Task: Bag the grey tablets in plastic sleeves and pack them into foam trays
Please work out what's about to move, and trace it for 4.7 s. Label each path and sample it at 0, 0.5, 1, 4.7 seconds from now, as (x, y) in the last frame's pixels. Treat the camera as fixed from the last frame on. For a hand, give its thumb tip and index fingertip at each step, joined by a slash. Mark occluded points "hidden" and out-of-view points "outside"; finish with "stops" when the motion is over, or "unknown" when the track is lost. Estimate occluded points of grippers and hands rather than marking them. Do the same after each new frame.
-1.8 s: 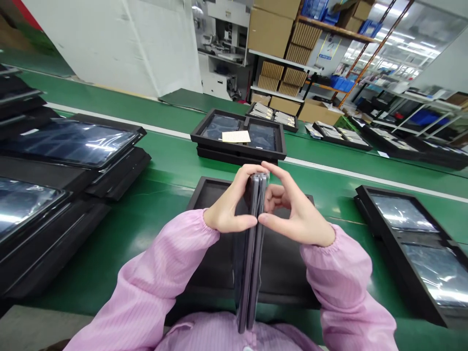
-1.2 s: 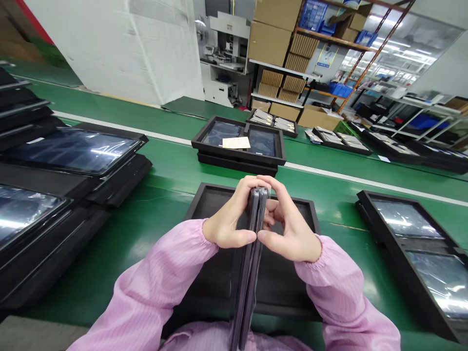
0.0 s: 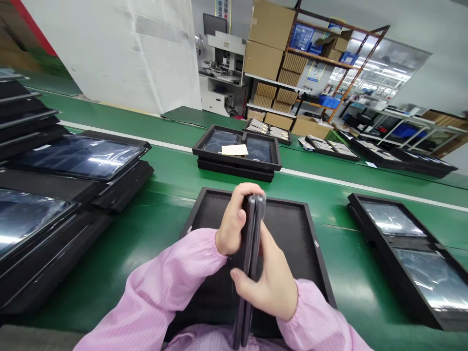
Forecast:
grey tablet in clear sleeve: (253, 268) (270, 236) (245, 211) (263, 226)
grey tablet in clear sleeve: (244, 268) (254, 221) (237, 211) (220, 244)
left hand: (242, 216)/(262, 200) (269, 285)/(269, 256) (256, 256)/(240, 217) (201, 281)/(202, 265)

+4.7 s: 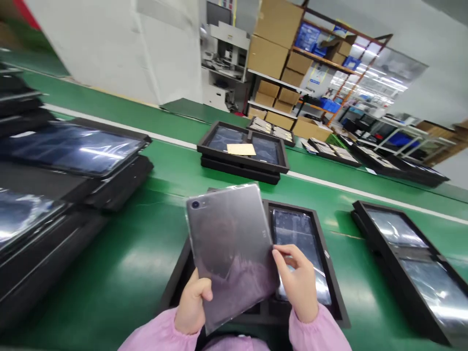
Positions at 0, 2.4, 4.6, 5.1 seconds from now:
grey tablet in clear sleeve: (298, 249) (298, 249) hidden (459, 282)
grey tablet in clear sleeve: (231, 253) (256, 257) hidden (400, 220)
black foam tray: (262, 255) (262, 255) hidden (426, 248)
left hand: (211, 296)/(212, 277) (222, 276)/(232, 248) unknown

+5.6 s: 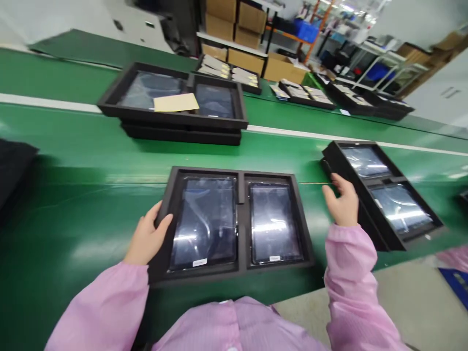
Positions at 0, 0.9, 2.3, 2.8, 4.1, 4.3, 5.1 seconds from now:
clear plastic film with label: (207, 221) (182, 237) (166, 213) (198, 218) (189, 217) stops
clear plastic film with label: (273, 222) (273, 222) (273, 222) (273, 222) (273, 222) (273, 222) (253, 209)
left hand: (168, 214)/(165, 203) (166, 271)/(149, 234) unknown
right hand: (322, 183)/(326, 176) (231, 234)/(242, 247) (212, 166)/(206, 162) (296, 202)/(294, 195) (280, 227)/(276, 209) (283, 222)/(279, 207) (293, 225)/(286, 215)

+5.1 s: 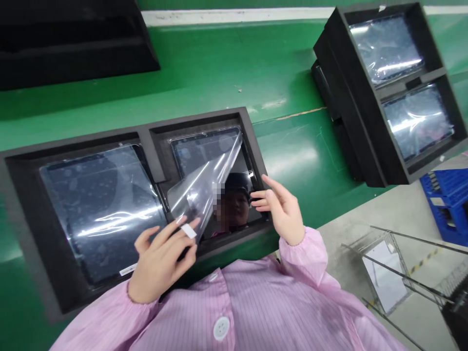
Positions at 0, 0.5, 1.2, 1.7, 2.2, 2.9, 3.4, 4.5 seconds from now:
grey tablet with white label: (104, 214) (104, 214) (104, 214) (104, 214) (104, 214) (88, 242) outside hidden
grey tablet with white label: (218, 180) (218, 180) (218, 180) (228, 181) (120, 222) (101, 228) (36, 261) hidden
clear plastic film with label: (205, 181) (165, 197) (217, 188) (225, 183) (114, 227) (92, 235) (15, 278) hidden
left hand: (184, 243)/(190, 248) (198, 223)/(184, 196) (212, 217)/(196, 191) (212, 206)/(200, 179) (58, 250)/(73, 221) (12, 262)/(37, 240) outside unknown
right hand: (263, 192)/(258, 175) (214, 244)/(186, 255) (244, 210)/(235, 191) (239, 189)/(243, 171) (155, 202)/(169, 198) (145, 193)/(160, 188) (34, 222)/(90, 203) unknown

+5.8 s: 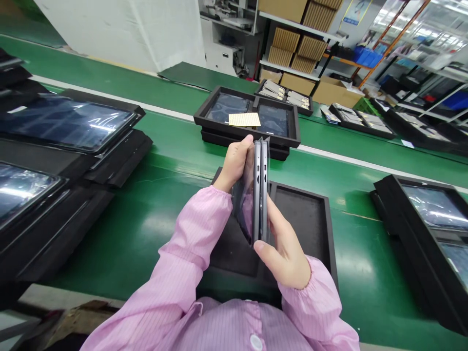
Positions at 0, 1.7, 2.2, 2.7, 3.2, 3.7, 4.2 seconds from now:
grey tablet with white label: (264, 191) hidden hidden (263, 184) (261, 196) stops
grey tablet with white label: (253, 191) hidden hidden (255, 182) (250, 195) (247, 200) (249, 199)
clear plastic film with label: (248, 191) hidden hidden hidden (246, 194) (242, 200) (243, 199)

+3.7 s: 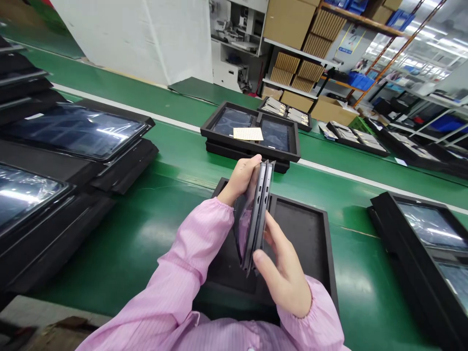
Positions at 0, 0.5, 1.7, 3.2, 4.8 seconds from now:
grey tablet with white label: (263, 216) (264, 214) (267, 244) (244, 229) (279, 229)
grey tablet with white label: (252, 214) (253, 213) (256, 242) (235, 228) (266, 227)
clear plastic film with label: (246, 214) (248, 213) (250, 241) hidden (261, 227)
left hand: (267, 151)/(251, 178) (265, 149)/(251, 176) (275, 167)/(264, 196) (262, 168)/(252, 199) (253, 176)/(255, 191)
right hand: (252, 252)/(260, 205) (265, 238)/(260, 204) (259, 248)/(263, 215) (245, 247)/(246, 216) (271, 225)/(272, 199)

